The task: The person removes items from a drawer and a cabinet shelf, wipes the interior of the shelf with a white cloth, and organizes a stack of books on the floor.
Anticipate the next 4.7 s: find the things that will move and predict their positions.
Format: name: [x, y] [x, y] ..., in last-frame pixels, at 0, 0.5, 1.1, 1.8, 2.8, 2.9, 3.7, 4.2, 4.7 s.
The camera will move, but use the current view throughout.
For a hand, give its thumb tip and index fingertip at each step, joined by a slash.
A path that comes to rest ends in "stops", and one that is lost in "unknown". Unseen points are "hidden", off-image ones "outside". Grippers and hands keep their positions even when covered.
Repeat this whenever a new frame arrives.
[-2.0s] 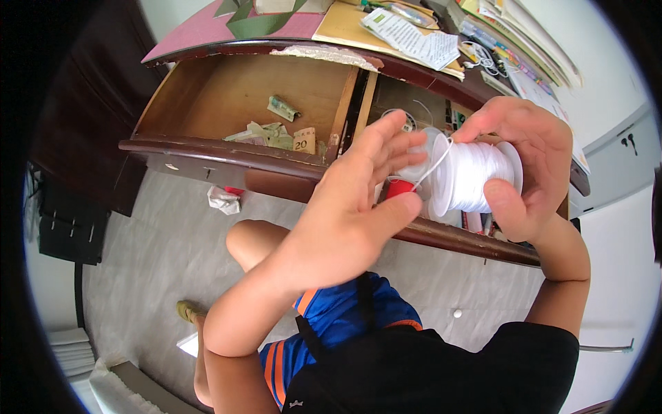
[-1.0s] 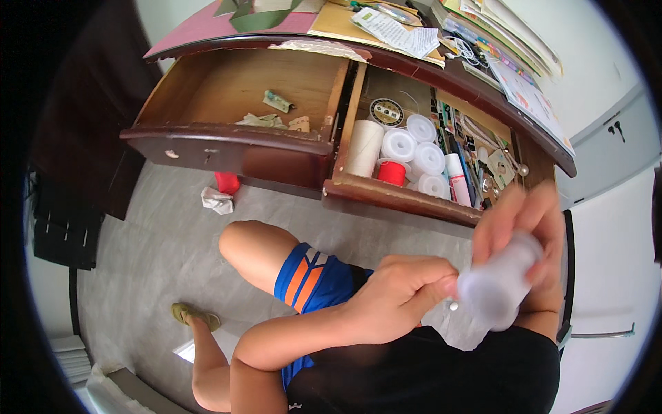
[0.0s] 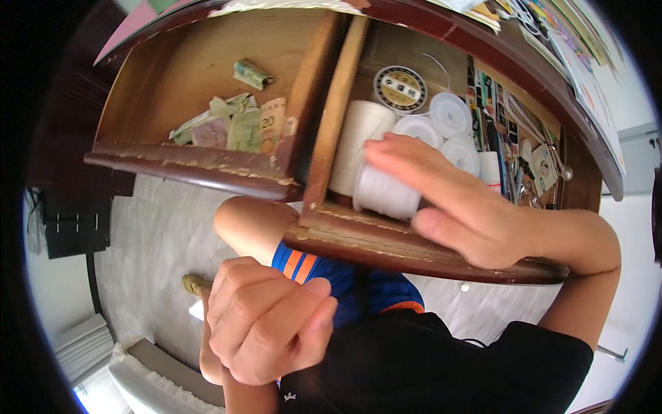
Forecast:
white cord spool: hidden hidden [211, 147] [249, 103] [192, 307] [198, 318] [373, 395] [554, 264] [478, 108]
left hand: [317, 294]/[311, 286] [298, 306]/[285, 305] [252, 226]/[249, 221] [237, 206]/[229, 192] [240, 361]/[247, 352] [244, 366]/[253, 351] [315, 370]/[324, 356] [475, 338]/[482, 227] [370, 298]/[372, 269]
right hand: [416, 221]/[377, 149] [480, 180]/[457, 158] [258, 180]/[256, 171] [261, 96]/[267, 82] [251, 272]/[232, 266] [258, 284]/[240, 279] [397, 401]/[349, 369] [534, 266]/[556, 268] [518, 133]/[509, 104]

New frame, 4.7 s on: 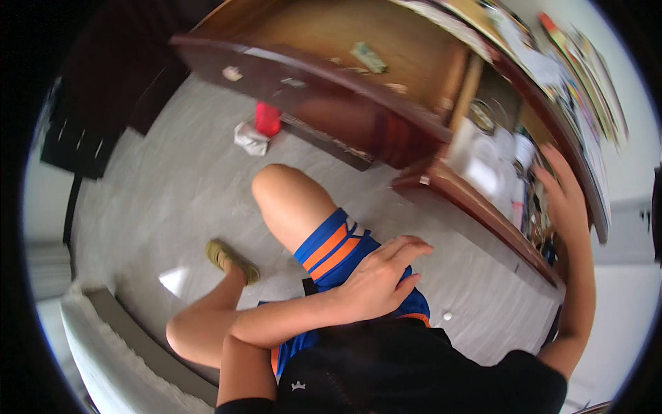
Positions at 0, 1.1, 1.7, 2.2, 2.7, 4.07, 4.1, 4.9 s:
wide wooden drawer: [491, 197] [544, 158] [541, 148] [541, 148] [541, 148] [515, 170] [516, 170] [494, 211]
small colorful box: hidden [523, 20] [523, 20] [523, 20] [510, 20] [574, 259] [574, 259] [571, 317]
left hand: [418, 276]/[430, 247] [325, 199]/[311, 155] [317, 172]/[274, 118] [288, 180]/[249, 136] [408, 226]/[440, 190] [458, 118]/[439, 98] [458, 117]/[445, 98] [425, 201]/[425, 167]
right hand: [546, 174]/[544, 153] [541, 158]/[600, 143] [538, 140]/[598, 132] [589, 81]/[601, 63] [513, 32]/[521, 31] [570, 250]/[568, 242] [570, 250]/[567, 242] [566, 311]/[565, 301]

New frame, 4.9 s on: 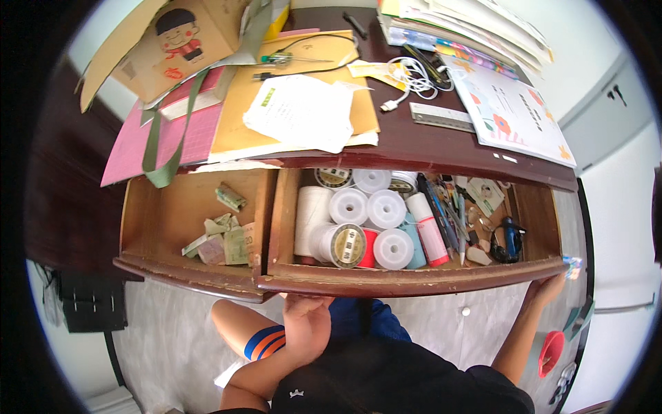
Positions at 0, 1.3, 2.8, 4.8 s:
small colorful box: [572, 267] [484, 230] stops
black utility knife: [426, 65] [460, 58] [481, 200] [481, 200]
flat yellow packet: [378, 72] [378, 72] [378, 67] [489, 248]
left hand: [316, 299]/[311, 264] [347, 362]/[363, 336] [345, 340]/[354, 318] [362, 340]/[369, 331]
right hand: [564, 263]/[560, 253] [439, 45]/[440, 39] [388, 75]/[383, 61] unknown

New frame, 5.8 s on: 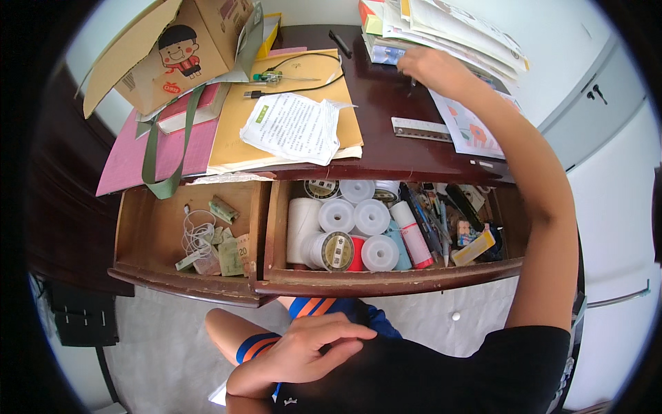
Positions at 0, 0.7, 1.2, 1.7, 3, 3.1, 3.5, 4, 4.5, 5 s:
wide wooden drawer: [393, 243] [393, 243] [393, 243] [393, 243] [393, 243] [393, 243] [393, 243] [393, 243] [393, 243] [370, 222]
metal nail clipper: [412, 85] [450, 264] [485, 300] [445, 310] [496, 231] [499, 232] hidden hidden hidden hidden
left hand: [355, 343]/[367, 330] [435, 270]/[432, 258] [459, 319]/[468, 273] [445, 346]/[455, 290] [422, 312]/[426, 271] [407, 320]/[412, 293] [376, 346]/[374, 327] [277, 337]/[273, 329] [252, 313]/[187, 307] [263, 266]/[188, 255]
right hand: [411, 72]/[409, 67] [467, 258]/[479, 260] [496, 284]/[473, 284] [477, 273]/[454, 285] [504, 239]/[507, 234] [516, 229]/[516, 222] [352, 80]/[334, 67] [290, 51]/[280, 47] [344, 66]/[338, 58] [377, 266]/[302, 257]

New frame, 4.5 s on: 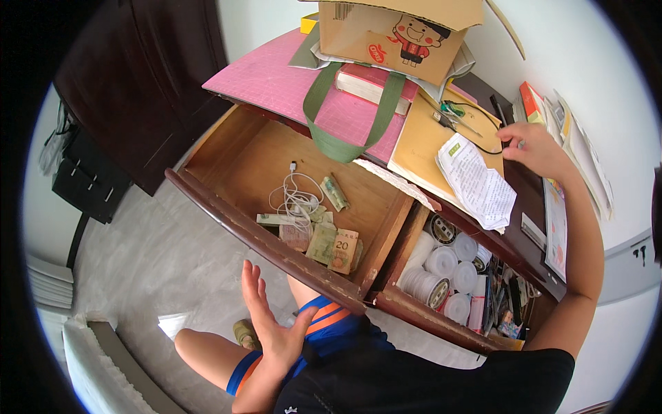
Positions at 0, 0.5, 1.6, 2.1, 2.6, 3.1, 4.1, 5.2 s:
wide wooden drawer: [465, 300] [451, 275] hidden hidden hidden hidden hidden hidden
small wooden drawer with sticker: [290, 207] [284, 199] [296, 171] stops
white cloth: hidden [250, 219] [250, 219] [250, 219] [250, 219] [242, 216] [263, 254] [263, 254]
white bag with red trim: hidden hidden [323, 174] [323, 174] [323, 174] [323, 174] [323, 174] [260, 211]
left hand: [311, 307]/[244, 267] [350, 270]/[283, 219] [354, 290]/[353, 272] [328, 281]/[326, 275] [288, 272]/[286, 268] [224, 324]/[218, 313] [249, 324]/[241, 303] [248, 234]/[244, 233]
right hand: [509, 145]/[505, 134] [461, 321]/[426, 291] [516, 270]/[553, 238] [519, 245]/[548, 214] [301, 208]/[302, 199] [248, 231]/[238, 220] [283, 239]/[287, 225] [262, 257]/[254, 266]

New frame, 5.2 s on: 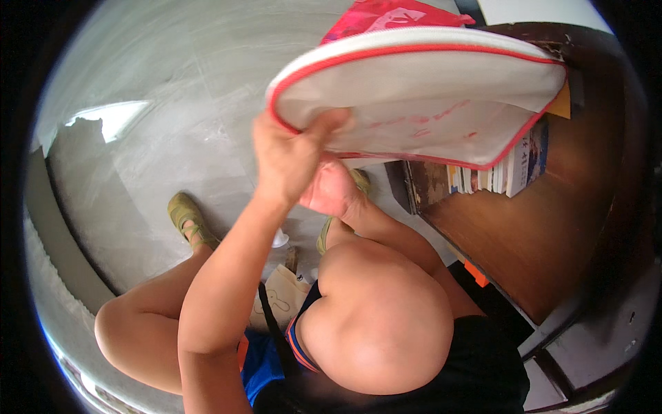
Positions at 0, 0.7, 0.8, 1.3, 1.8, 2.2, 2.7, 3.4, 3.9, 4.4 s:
white cloth: [308, 128] [308, 128] [308, 128] [308, 128] [321, 121] [467, 86] [404, 94] [427, 164] [443, 169] [441, 171]
white bag with red trim: [414, 98] [149, 94] [155, 94] [174, 62] stops
left hand: [338, 113]/[320, 96] [120, 165]/[125, 157] [129, 154]/[135, 146] [201, 141]/[202, 136] [289, 183]/[289, 176] [281, 189]/[282, 183] [293, 188]/[294, 180] [290, 183]/[291, 175] [299, 183]/[302, 176] [302, 177]/[307, 171]
right hand: [310, 145]/[282, 148] [493, 111]/[504, 110] [521, 96]/[533, 95] [436, 81]/[442, 77] [301, 127]/[290, 108] [457, 68]/[476, 63] [396, 80]/[397, 68] [419, 155]/[433, 148] [431, 179]/[437, 164] [432, 183]/[443, 169]

